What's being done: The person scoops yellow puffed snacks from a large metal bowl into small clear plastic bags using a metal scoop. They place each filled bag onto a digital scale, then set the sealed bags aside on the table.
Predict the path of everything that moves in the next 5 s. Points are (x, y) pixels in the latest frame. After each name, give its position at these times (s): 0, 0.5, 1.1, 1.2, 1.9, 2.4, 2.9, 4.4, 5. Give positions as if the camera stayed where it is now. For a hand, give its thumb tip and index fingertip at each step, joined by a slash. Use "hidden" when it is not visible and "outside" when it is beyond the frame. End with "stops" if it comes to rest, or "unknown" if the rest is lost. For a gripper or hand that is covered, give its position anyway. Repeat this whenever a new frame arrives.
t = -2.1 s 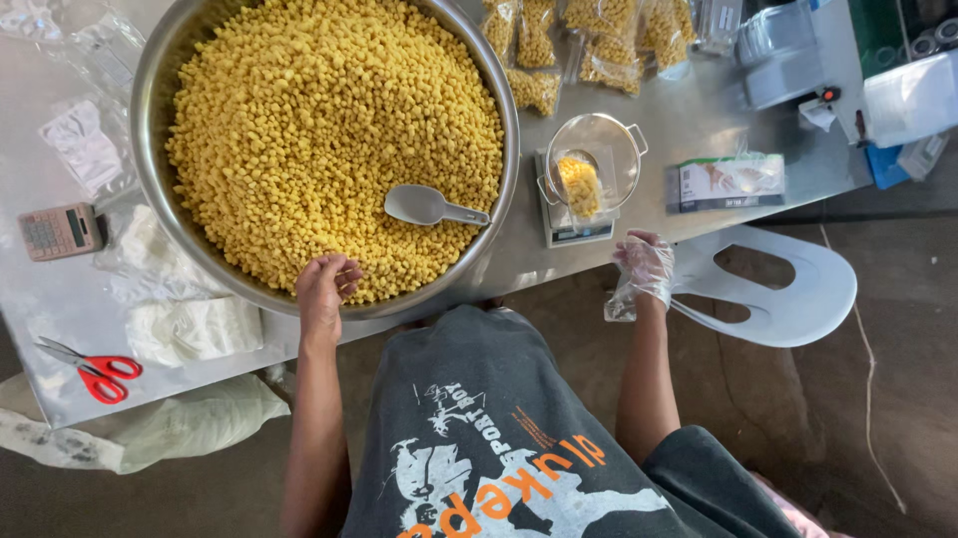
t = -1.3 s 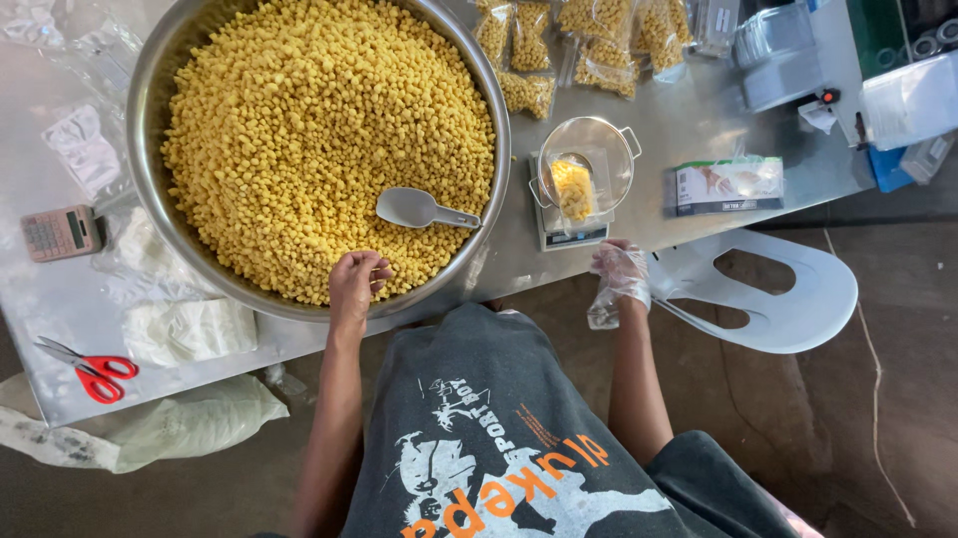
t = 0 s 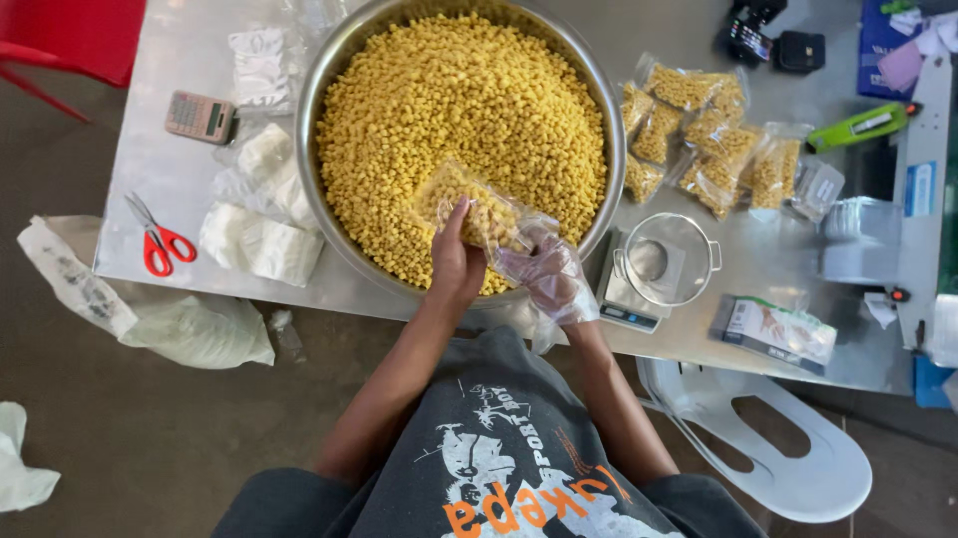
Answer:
clear plastic bag of yellow snacks: (476, 212) (444, 222) (469, 255) (473, 258) (525, 219) (552, 215) (558, 228) (517, 256) (461, 327)
left hand: (461, 201)/(476, 200) (404, 208)/(418, 200) (439, 229)/(465, 234) (445, 234)/(477, 240) (566, 241)/(563, 215) (576, 251)/(585, 218) (568, 276)/(577, 247) (466, 357)/(446, 352) (501, 354)/(491, 346)
right hand: (503, 254)/(511, 223) (471, 248)/(476, 243) (477, 256)/(475, 222) (489, 256)/(489, 242) (656, 291)/(622, 233) (619, 254)/(633, 225) (626, 280)/(668, 233) (493, 317)/(499, 312) (546, 366)/(546, 355)

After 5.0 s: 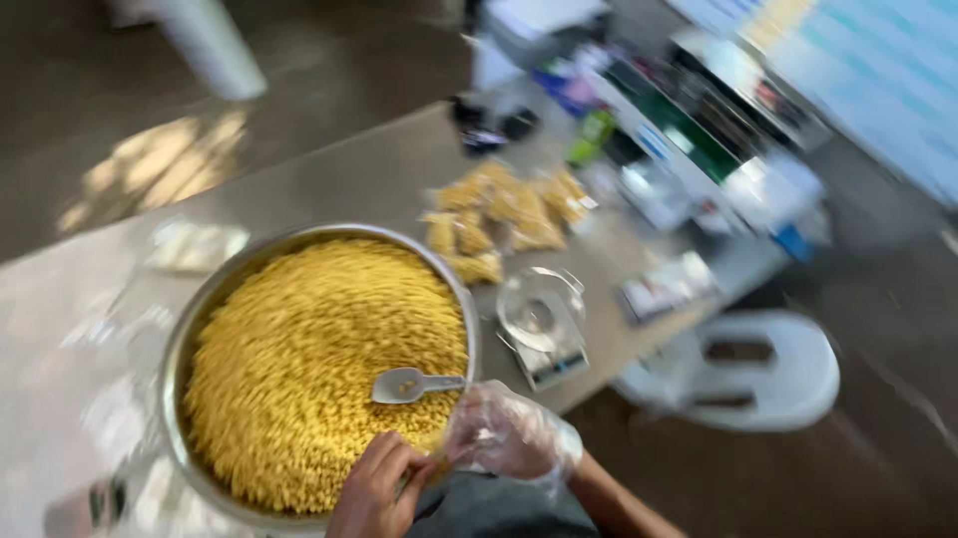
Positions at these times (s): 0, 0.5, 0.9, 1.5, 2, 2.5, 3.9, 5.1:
clear plastic bag of yellow snacks: (430, 463) (442, 442) (512, 436) (494, 400) (603, 240) stops
clear plastic bag: hidden hidden hidden hidden hidden (216, 426) (421, 398) (430, 382)
left hand: (430, 463)/(417, 458) (464, 458)/(461, 449) (499, 456)/(491, 446) (350, 419)/(348, 410) (223, 453)/(217, 433) (242, 428)/(229, 425) (409, 401)/(416, 406) (458, 398)/(450, 406)
right hand: (467, 459)/(462, 448) (503, 450)/(506, 438) (519, 445)/(519, 438) (482, 405)/(477, 400) (527, 328)/(531, 324) (498, 400)/(500, 396) (426, 370)/(426, 373) (463, 386)/(465, 390)

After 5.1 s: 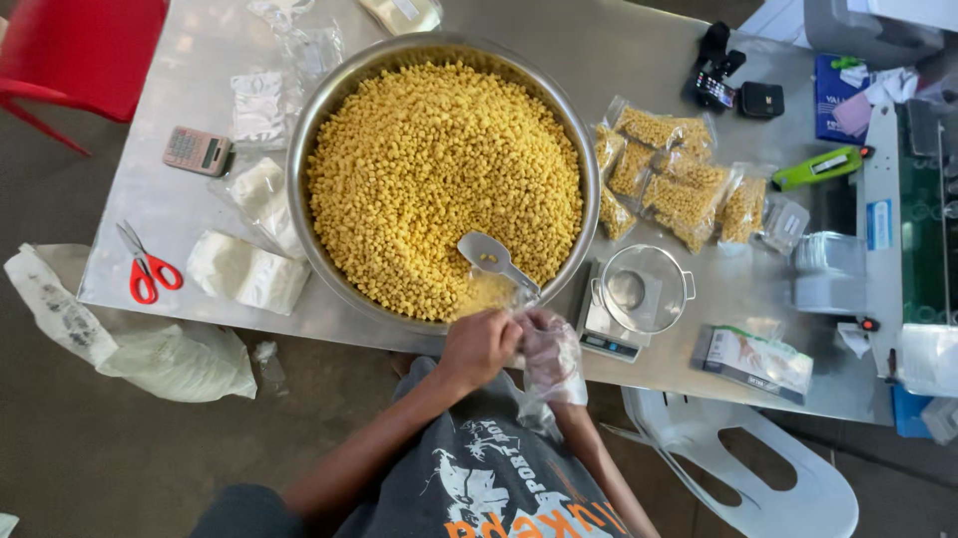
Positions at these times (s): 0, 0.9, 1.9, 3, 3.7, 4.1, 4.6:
clear plastic bag: (491, 302) (487, 255) (465, 219) (317, 214) (306, 281) (330, 264) (342, 258)
metal scoop: (493, 259) (493, 259) hidden hidden (480, 259) (523, 288) (492, 275)
left hand: (519, 328)/(504, 332) (520, 300)/(505, 298) (512, 306)/(526, 268) (362, 264)/(356, 222) (265, 265)/(305, 260) (298, 250)/(330, 254) (311, 236)/(347, 243)
right hand: (522, 317)/(521, 320) (502, 339)/(513, 278) (580, 305)/(525, 264) (482, 287)/(435, 277) (484, 286)/(488, 282) (531, 305)/(542, 300) (484, 281)/(495, 270)

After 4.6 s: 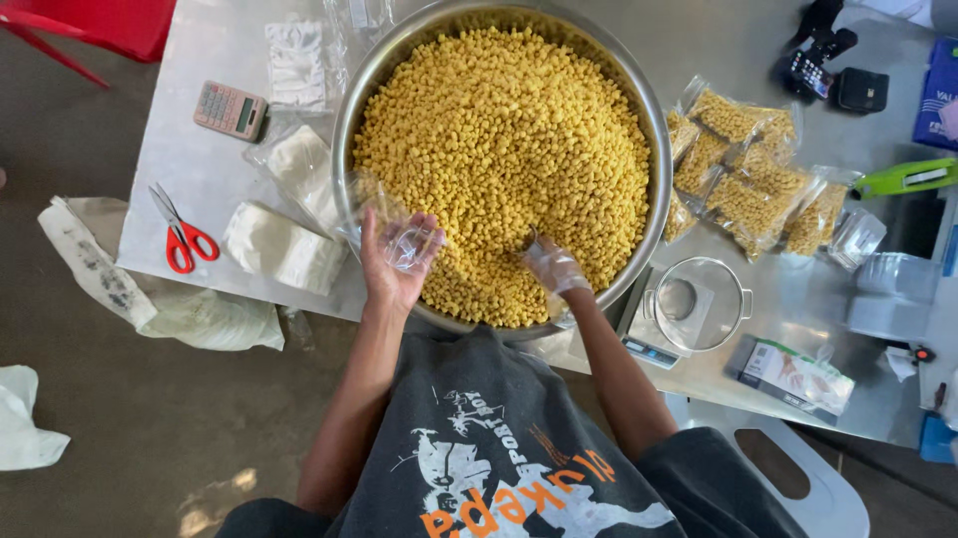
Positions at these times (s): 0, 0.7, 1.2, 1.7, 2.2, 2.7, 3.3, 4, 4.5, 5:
clear plastic bag: (395, 235) (379, 261) (364, 281) (328, 302) (293, 320) outside (312, 314) (301, 291) (217, 336) (172, 374)
metal scoop: (536, 250) (563, 255) (553, 226) (512, 160) (330, 91) (274, 83) (320, 75) (527, 252) (532, 242) (538, 239)
left hand: (366, 210)/(400, 217) (339, 233)/(375, 237) (323, 254)/(365, 255) (289, 285)/(325, 284) (248, 321)/(277, 304) (104, 536)/(119, 496) (275, 303)/(301, 302) (262, 277)/(297, 282) (207, 328)/(241, 308) (187, 351)/(218, 327)
right hand: (529, 258)/(541, 245) (571, 287)/(590, 266) (566, 271)/(577, 249) (529, 216)/(537, 188) (357, 134)/(361, 97) (295, 100)/(301, 61) (336, 124)/(353, 119) (541, 274)/(539, 287) (541, 258)/(547, 255) (541, 256)/(553, 244)

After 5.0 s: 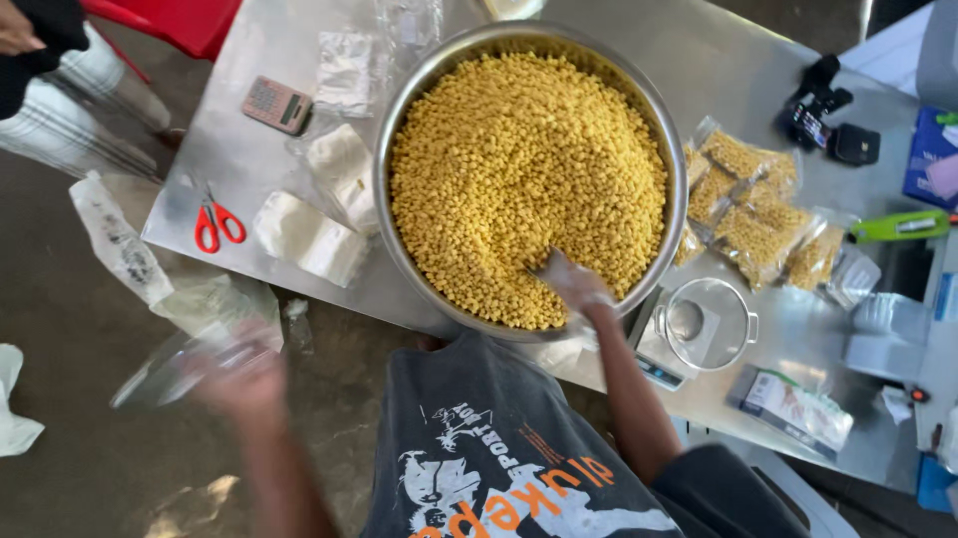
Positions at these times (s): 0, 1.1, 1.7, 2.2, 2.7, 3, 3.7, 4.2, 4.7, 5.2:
clear plastic bag: (192, 363) (488, 218) (492, 212) (478, 212) (479, 215) (474, 216) (476, 219) (459, 232) (473, 229) (495, 229)
metal scoop: (551, 267) (550, 236) (612, 257) (560, 275) (558, 246) (576, 241) (562, 285) (561, 269) (554, 256) (544, 267)
left hand: (208, 342)/(241, 321) (490, 194)/(520, 209) (464, 185)/(512, 195) (449, 181)/(500, 197) (473, 190)/(500, 200) (460, 190)/(475, 198) (440, 194)/(490, 193) (428, 208)/(452, 214) (466, 205)/(499, 209) (472, 209)/(512, 208)
right hand: (554, 284)/(566, 274) (577, 254)/(586, 244) (630, 278)/(644, 285) (559, 293)/(560, 283) (585, 282)/(588, 270) (607, 271)/(607, 267) (564, 297)/(576, 299) (572, 304)/(574, 293) (569, 295)/(590, 276) (558, 275)/(574, 264)

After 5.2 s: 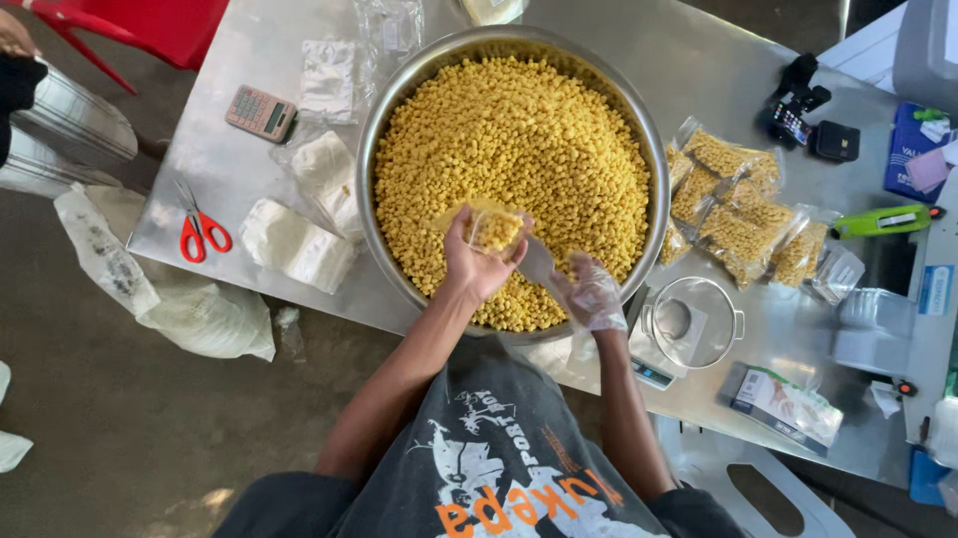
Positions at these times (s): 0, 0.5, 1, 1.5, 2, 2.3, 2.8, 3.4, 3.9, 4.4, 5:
clear plastic bag: (488, 229) (573, 274) (713, 314) (689, 327) (689, 327) (689, 327) (689, 327) (685, 323) (563, 264) (506, 258) (463, 257)
left hand: (464, 209)/(504, 207) (561, 249)/(589, 282) (502, 246)/(490, 226) (403, 359)/(428, 297) (555, 307)/(553, 307) (590, 302)/(583, 300) (581, 334)/(576, 333) (581, 327)/(577, 324) (551, 232)/(563, 234) (491, 236)/(509, 235) (433, 245)/(452, 242)
right hand: (553, 272)/(568, 261) (608, 283)/(608, 269) (722, 329)/(725, 329) (669, 353)/(684, 354) (672, 390)/(684, 385) (656, 399)/(666, 392) (645, 387)/(657, 381) (704, 340)/(710, 330) (641, 305)/(658, 287) (530, 286)/(538, 270) (546, 243)/(570, 205)

